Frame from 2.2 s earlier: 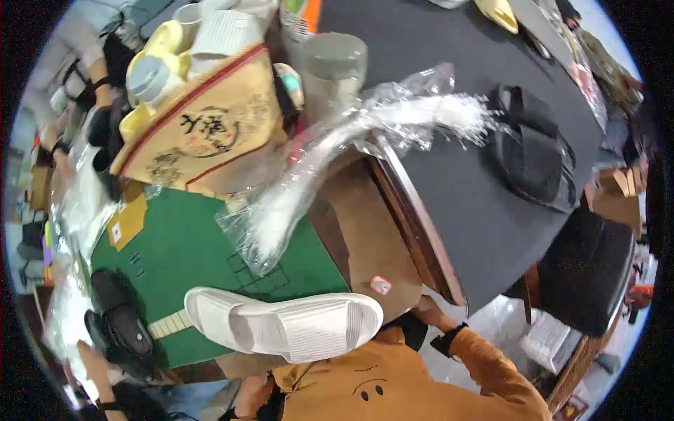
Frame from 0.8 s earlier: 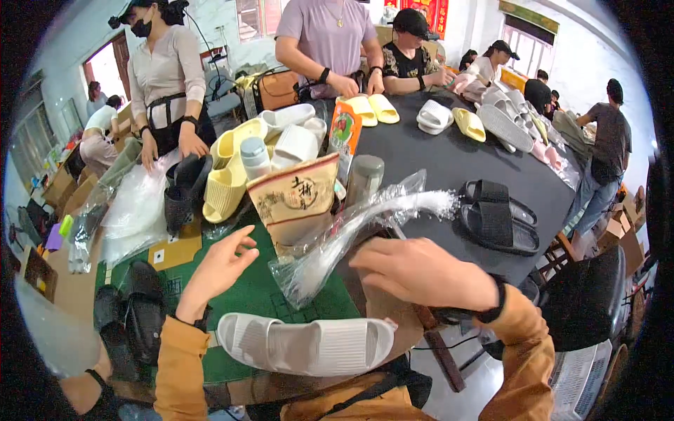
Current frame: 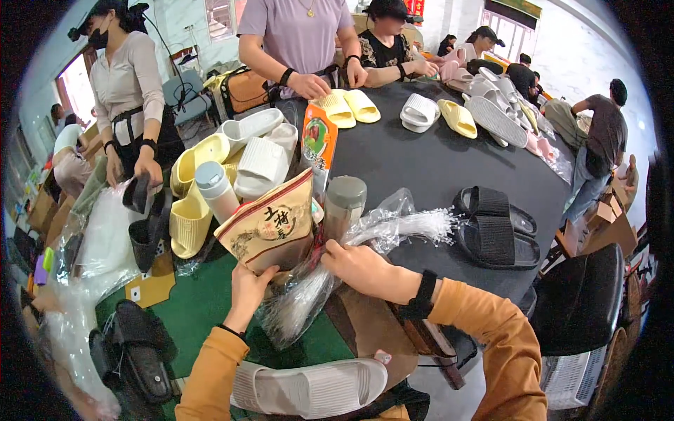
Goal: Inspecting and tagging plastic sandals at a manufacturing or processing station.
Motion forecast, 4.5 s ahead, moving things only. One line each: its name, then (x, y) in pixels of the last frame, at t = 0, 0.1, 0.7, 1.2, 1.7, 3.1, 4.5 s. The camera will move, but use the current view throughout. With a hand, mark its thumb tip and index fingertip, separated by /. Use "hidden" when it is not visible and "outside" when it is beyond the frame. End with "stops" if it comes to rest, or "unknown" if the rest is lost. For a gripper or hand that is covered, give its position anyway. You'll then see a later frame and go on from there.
white ribbed slide sandal: (321, 388) (321, 388) (321, 388) (321, 388) (320, 383) (304, 386) (301, 391)
white ribbed slide sandal: (249, 386) (249, 386) (249, 386) (240, 390) (242, 383) (225, 376) (216, 383)
black ribbed slide sandal: (497, 244) (497, 244) (497, 244) (485, 234) (492, 250) (498, 276) (498, 276)
black ribbed slide sandal: (495, 208) (495, 208) (495, 208) (494, 207) (506, 226) (514, 245) (514, 245)
clear bag of white plastic ties: (342, 258) (342, 257) (342, 245) (342, 245) (342, 245) (316, 273) (236, 317)
tan printed paper pouch: (274, 228) (277, 228) (286, 237) stops
left hand: (276, 269)/(263, 258) (279, 266)/(264, 254) (245, 309)/(237, 288) (321, 408)/(303, 376) (357, 394)/(341, 370) (325, 408)/(313, 383) (288, 386)/(271, 356)
right hand: (339, 267)/(334, 260) (342, 270)/(336, 262) (457, 243)/(449, 235) (499, 220)/(497, 210) (513, 247)/(516, 241) (349, 292)/(349, 282) (332, 335)/(331, 291)

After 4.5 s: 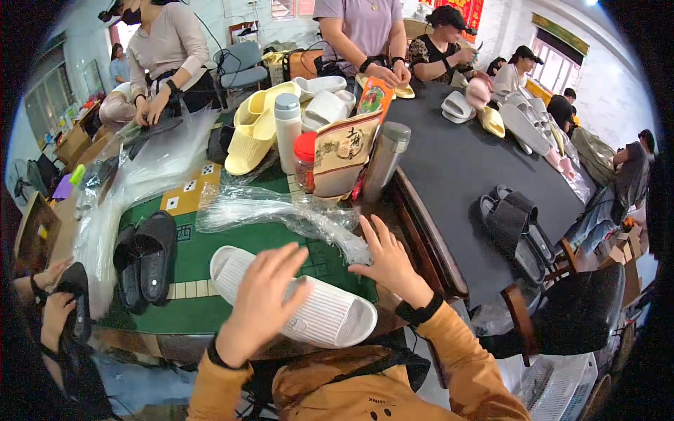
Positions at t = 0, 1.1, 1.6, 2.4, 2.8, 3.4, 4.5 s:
white ribbed slide sandal: (314, 309) (307, 309) (325, 313) stops
white ribbed slide sandal: (236, 276) (235, 291) (248, 282) (268, 321) stops
left hand: (310, 287)/(304, 249) (263, 237)/(265, 213) (255, 298)/(237, 270) (256, 316)/(257, 283) (268, 330)/(266, 300) (139, 299)/(141, 299) (196, 237)/(203, 234)
right hand: (353, 267)/(363, 218) (364, 295)/(360, 254) (380, 307)/(364, 286) (314, 261)/(308, 246) (330, 267)/(323, 250) (358, 282)/(354, 274) (271, 420)/(256, 375)

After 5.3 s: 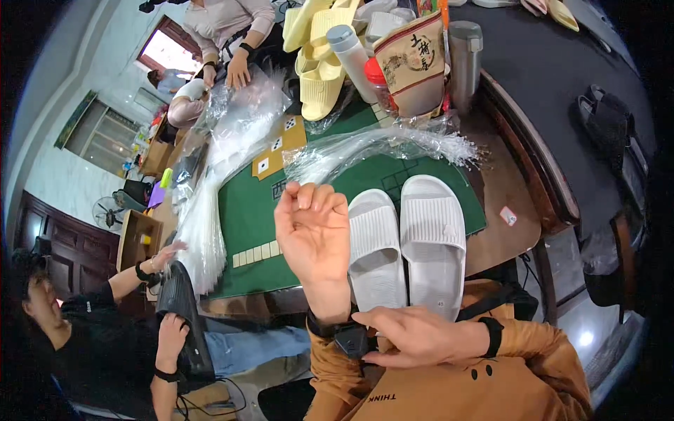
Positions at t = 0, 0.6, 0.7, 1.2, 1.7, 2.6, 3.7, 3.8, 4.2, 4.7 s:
white ribbed slide sandal: (376, 256) (376, 256) (376, 256) (376, 256) (376, 256) (363, 259) (362, 268) stops
clear bag of white plastic ties: (379, 144) (379, 144) (379, 144) (379, 144) (379, 144) (379, 144) (372, 148) (373, 149) (370, 147) (364, 151)
thin white plastic tie: hidden hidden hidden hidden hidden hidden hidden hidden (572, 199) (491, 275)
left hand: (285, 193)/(288, 190) (427, 260)/(433, 246) (427, 259)/(433, 245) (475, 297)/(473, 257) (479, 297)/(472, 268) (413, 263)/(402, 224) (395, 173)/(388, 146) (396, 173)/(389, 145) (380, 169)/(376, 143) (450, 303)/(461, 291)
right hand: (370, 360)/(357, 316) (479, 204)/(471, 193) (504, 168)/(493, 163) (501, 141)/(493, 130) (434, 214)/(423, 202) (464, 189)/(460, 179) (592, 208)/(587, 209) (642, 221)/(643, 219) (618, 216)/(617, 199) (554, 262)/(555, 255)

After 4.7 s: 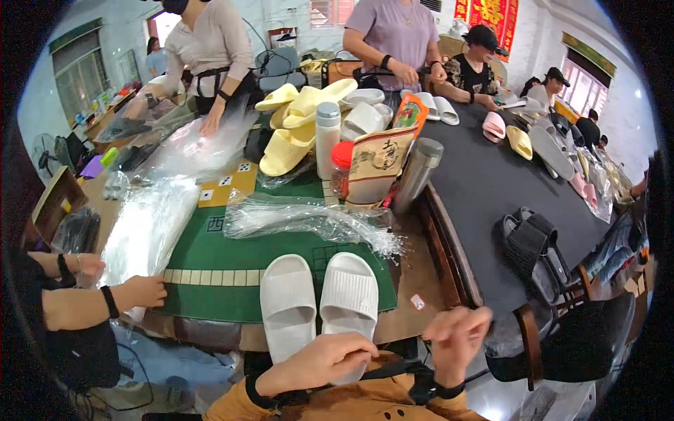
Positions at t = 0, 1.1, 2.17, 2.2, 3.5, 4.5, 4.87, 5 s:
thin white plastic tie: (405, 337) (416, 352) (321, 359) (320, 359) (365, 317) (324, 315) (359, 261) (361, 253)
left hand: (363, 359)/(374, 351) (379, 369)/(393, 349) (325, 392)/(336, 388) (324, 391)/(335, 387) (325, 352)/(299, 307) (330, 321)/(308, 297) (333, 317)/(306, 295) (334, 316)/(308, 295)
right hand: (460, 329)/(461, 326) (485, 333)/(484, 327) (329, 354)/(323, 349) (324, 352)/(319, 347) (373, 314)/(369, 306) (335, 328)/(334, 303) (363, 264)/(368, 261) (361, 255)/(370, 253)

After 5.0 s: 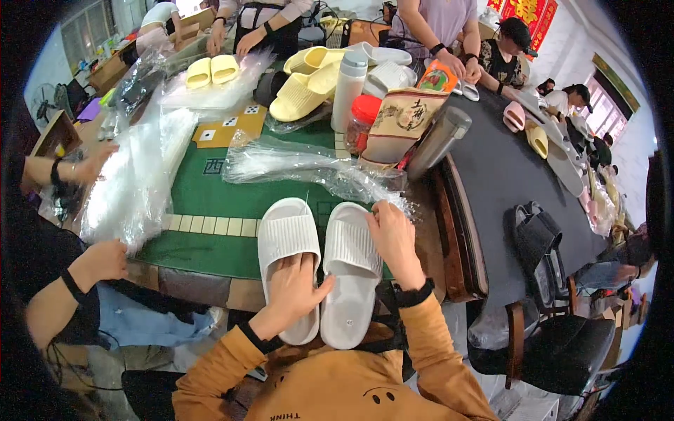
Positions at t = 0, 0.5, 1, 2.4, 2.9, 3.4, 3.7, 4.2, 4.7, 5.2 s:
white ribbed slide sandal: (351, 276) (351, 276) (351, 276) (351, 276) (351, 276) (351, 276) (351, 276) (351, 276) (351, 276) (367, 284)
white ribbed slide sandal: (290, 267) (301, 280) (304, 282) (303, 289) (303, 289) (303, 289) (303, 289) (303, 289) (303, 289) (292, 278)
thin white plastic tie: (370, 214) (370, 219) (334, 201) (318, 208) (319, 203) (321, 204) (320, 210) (319, 213) (318, 208) (324, 215)
left hand: (333, 278)/(308, 252) (342, 291)/(321, 274) (347, 293)/(323, 276) (319, 209)/(318, 207) (312, 205)/(315, 205) (315, 207)/(317, 207) (316, 209)/(319, 210) (315, 212)/(315, 214) (312, 213)/(314, 209) (332, 256)/(344, 238)
right hand: (369, 216)/(379, 215) (374, 219)/(375, 218) (338, 194)/(338, 195) (325, 203)/(320, 199) (327, 200)/(322, 192) (328, 200)/(325, 198) (325, 203)/(324, 201) (322, 210)/(325, 208) (326, 202)/(325, 197) (490, 245)/(489, 233)

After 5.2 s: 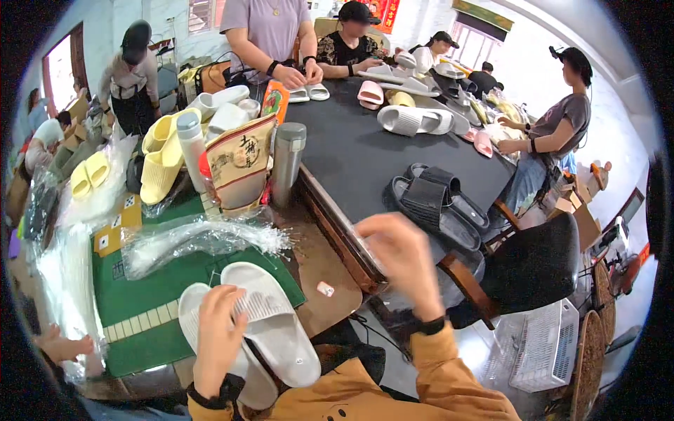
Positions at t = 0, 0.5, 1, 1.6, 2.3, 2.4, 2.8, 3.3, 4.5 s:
white ribbed slide sandal: (272, 324) (219, 322) (142, 319) hidden hidden hidden hidden hidden hidden
white ribbed slide sandal: (216, 342) (182, 347) (115, 341) hidden hidden hidden hidden hidden hidden
black ribbed slide sandal: (432, 213) (432, 203) (389, 252) (237, 324) (209, 331) stops
black ribbed slide sandal: (448, 192) (440, 180) (407, 205) (273, 291) (254, 315) stops
clear bag of white plastic ties: (205, 236) (205, 236) (205, 236) (205, 236) (205, 236) (205, 236) (201, 232) (211, 228) (190, 236)
thin white plastic tie: (213, 278) (168, 279) hidden hidden hidden hidden hidden hidden hidden
thin white plastic tie: hidden hidden hidden hidden hidden hidden hidden (430, 233) (305, 336)
left hand: (237, 310)/(238, 291) (212, 321)/(217, 295) (157, 337)/(152, 308) (190, 356)/(186, 351) (241, 317)/(227, 287) (243, 321)/(230, 290) (200, 256)/(192, 233) (200, 239)/(193, 224) (271, 388)/(272, 379)
right hand: (370, 240)/(364, 230) (457, 202)/(448, 175) (436, 239)/(409, 214) (256, 302)/(236, 276) (296, 265)/(283, 262) (292, 266)/(279, 263) (292, 259)/(287, 254) (487, 233)/(482, 223) (344, 284)/(343, 277)

